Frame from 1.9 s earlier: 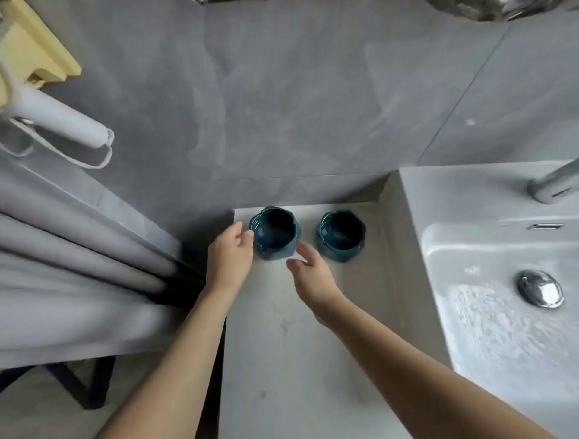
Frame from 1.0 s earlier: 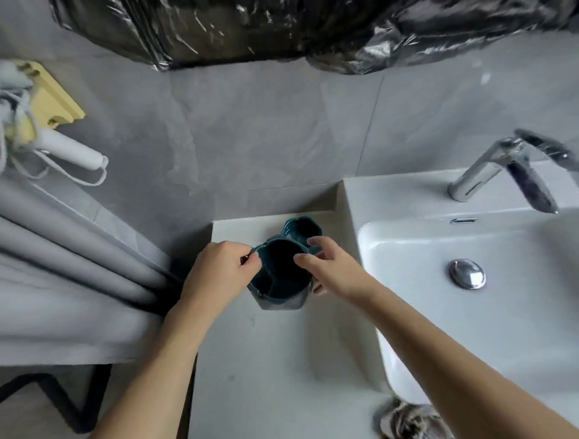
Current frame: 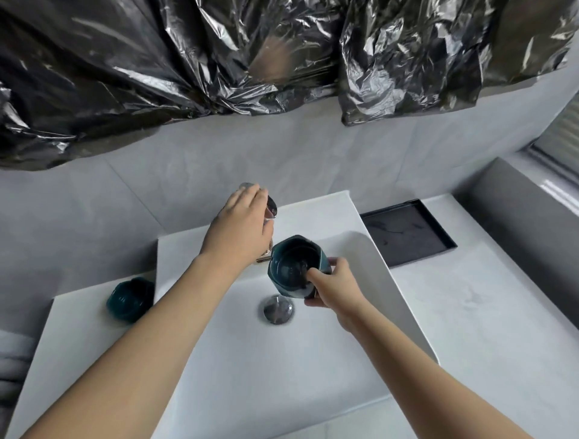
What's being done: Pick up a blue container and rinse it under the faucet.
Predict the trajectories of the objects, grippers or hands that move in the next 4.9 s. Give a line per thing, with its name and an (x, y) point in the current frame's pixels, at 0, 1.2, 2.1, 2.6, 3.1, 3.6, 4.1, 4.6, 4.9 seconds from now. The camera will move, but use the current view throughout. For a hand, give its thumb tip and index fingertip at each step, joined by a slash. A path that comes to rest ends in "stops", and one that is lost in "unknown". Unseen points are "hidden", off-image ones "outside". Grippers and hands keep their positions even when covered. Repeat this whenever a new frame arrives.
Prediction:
dark teal faceted container: (298, 266) (273, 273) (288, 306) (283, 290) (290, 294) (281, 285) (276, 282) (273, 288) (270, 289)
chrome faucet lever: (261, 199) (250, 188) stops
left hand: (264, 222)/(260, 194) (250, 270)/(263, 263) (263, 298)/(262, 308) (270, 282)/(278, 289) (281, 315)/(274, 277) (272, 298)/(280, 275) (269, 296)/(271, 267) (267, 298)/(264, 264) (260, 299)/(259, 274)
right hand: (309, 273)/(318, 264) (279, 281)/(296, 273) (311, 306)/(314, 320) (299, 323)/(293, 286) (303, 316)/(301, 286) (290, 308)/(297, 288) (280, 297)/(287, 270) stops

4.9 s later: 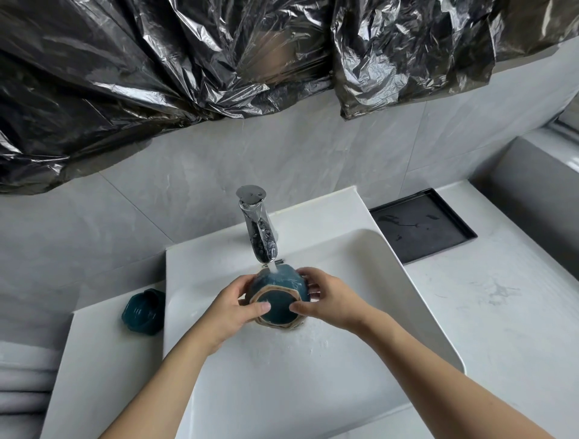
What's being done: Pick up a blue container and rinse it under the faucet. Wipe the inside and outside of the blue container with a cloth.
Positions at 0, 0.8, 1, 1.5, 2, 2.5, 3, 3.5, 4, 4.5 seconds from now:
dark teal faceted container: (278, 296) (271, 295) (271, 297) (280, 294) (297, 303) (289, 323) (285, 324) (293, 367) (289, 390) (295, 378)
gray-brown fluffy cloth: hidden hidden hidden hidden hidden outside outside outside outside (263, 412)
chrome faucet lever: (251, 194) (251, 194) (251, 194) (252, 194) (259, 207) stops
left hand: (269, 307)/(267, 281) (262, 297)/(268, 300) (263, 296)/(269, 309) (254, 228)/(259, 189) (287, 349)/(291, 302) (277, 351)/(272, 314) (270, 329)/(272, 328) (255, 372)/(266, 376) outside outside
right hand: (288, 308)/(291, 273) (283, 288)/(284, 282) (284, 285)/(284, 291) (295, 285)/(294, 294) (313, 289)/(312, 299) (303, 291)/(309, 316) (310, 310)/(291, 301) (310, 358)/(306, 348) (308, 388)/(305, 382) (312, 380)/(306, 369)

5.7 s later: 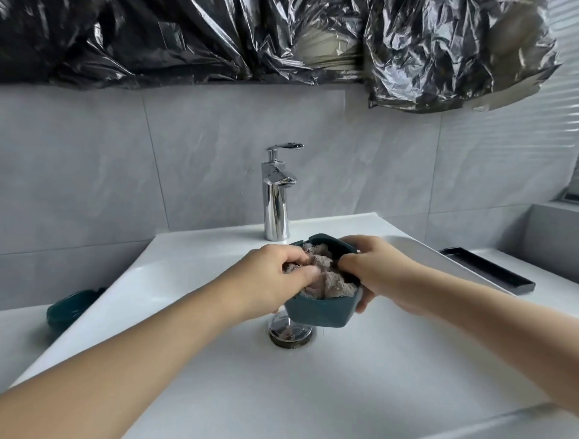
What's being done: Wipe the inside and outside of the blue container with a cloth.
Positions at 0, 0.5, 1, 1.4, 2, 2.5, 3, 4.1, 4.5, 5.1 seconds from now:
dark teal faceted container: (323, 282) (332, 292) (334, 291) (332, 288) (332, 281) (335, 281) (341, 301) (338, 288) (339, 296) (345, 298)
gray-brown fluffy cloth: (321, 273) (328, 283) (331, 283) (329, 281) (332, 269) (337, 267) (337, 267) (346, 269) (341, 271) (340, 269)
left hand: (319, 270)/(318, 274) (296, 308)/(332, 300) (319, 326)/(326, 325) (314, 324)/(331, 302) (334, 313)/(339, 294) (316, 315)/(331, 296) (353, 353)/(345, 324) (338, 332)/(352, 296) (341, 342)/(331, 317) (347, 339)/(336, 309)
right hand: (343, 266)/(322, 261) (344, 265)/(329, 271) (349, 262)/(345, 275) (344, 261)/(333, 273) (343, 238)/(337, 268) (347, 291)/(342, 246) (349, 315)/(338, 265) (348, 299)/(347, 262) (350, 302)/(338, 265) (353, 310)/(347, 269)

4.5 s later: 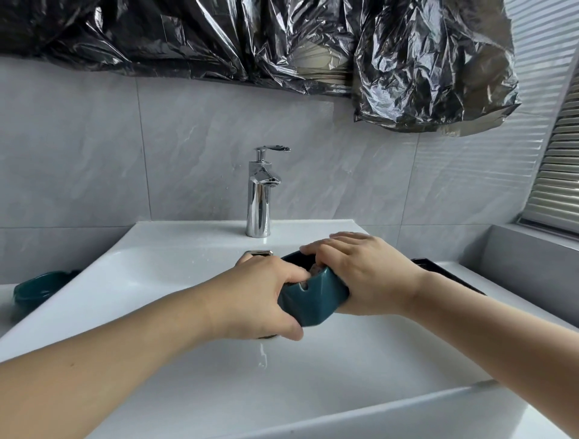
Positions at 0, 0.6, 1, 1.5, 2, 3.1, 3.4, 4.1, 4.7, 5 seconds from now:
dark teal faceted container: (311, 290) (316, 292) (313, 286) (307, 278) (310, 289) (315, 294) (316, 275) (316, 278) (320, 306) (298, 333)
gray-brown fluffy cloth: (316, 270) (316, 269) (324, 268) (319, 263) (314, 272) (318, 270) (320, 256) (313, 253) (322, 271) (314, 299)
left hand: (308, 331)/(302, 307) (314, 328)/(307, 301) (299, 322)/(319, 293) (297, 316)/(318, 290) (304, 322)/(299, 298) (307, 329)/(302, 307) (297, 309)/(314, 292) (302, 316)/(316, 288) (299, 360)/(312, 324) (290, 348)/(283, 347)
right hand: (320, 297)/(312, 262) (323, 305)/(320, 267) (328, 300)/(324, 265) (328, 293)/(325, 255) (329, 309)/(320, 264) (327, 304)/(329, 270) (328, 290)/(329, 249) (322, 293)/(318, 244) (321, 309)/(323, 266) (316, 329)/(316, 285)

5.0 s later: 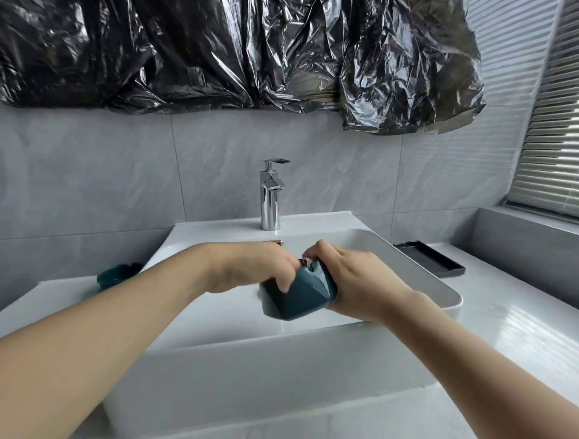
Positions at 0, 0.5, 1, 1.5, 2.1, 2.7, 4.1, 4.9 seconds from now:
dark teal faceted container: (299, 290) (302, 269) (305, 268) outside outside outside outside outside
gray-brown fluffy cloth: (303, 262) (293, 242) (264, 236) outside outside outside outside outside
left hand: (290, 290)/(286, 289) (268, 243)/(295, 239) (229, 205)/(261, 205) outside/(315, 413) outside outside outside outside
right hand: (310, 286)/(309, 258) (303, 292)/(317, 253) (310, 284)/(326, 256) outside outside outside outside outside

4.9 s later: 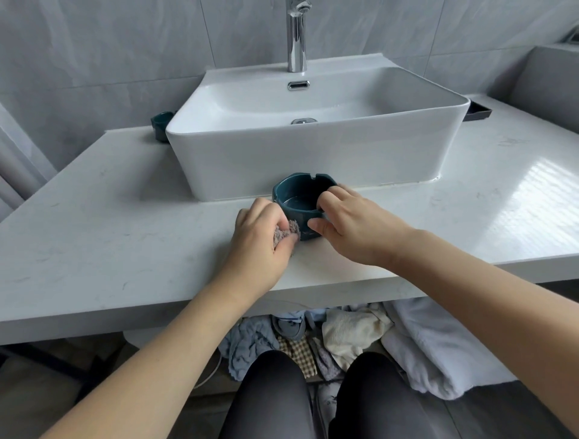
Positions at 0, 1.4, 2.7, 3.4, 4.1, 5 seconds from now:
dark teal faceted container: (305, 205) (312, 203) (314, 202) (320, 201) (327, 201) (331, 198)
gray-brown fluffy cloth: (285, 234) (282, 219) (291, 223) (289, 210) (294, 208) (308, 231)
left hand: (292, 236)/(283, 233) (292, 213)/(284, 210) (299, 226)/(292, 210) (294, 200)/(288, 198) (304, 202)/(295, 195) (315, 232)/(312, 225)
right hand: (312, 218)/(329, 219) (337, 207)/(334, 208) (325, 211)/(328, 209) (334, 205)/(343, 214) (347, 204)/(348, 201) (336, 207)/(352, 215)

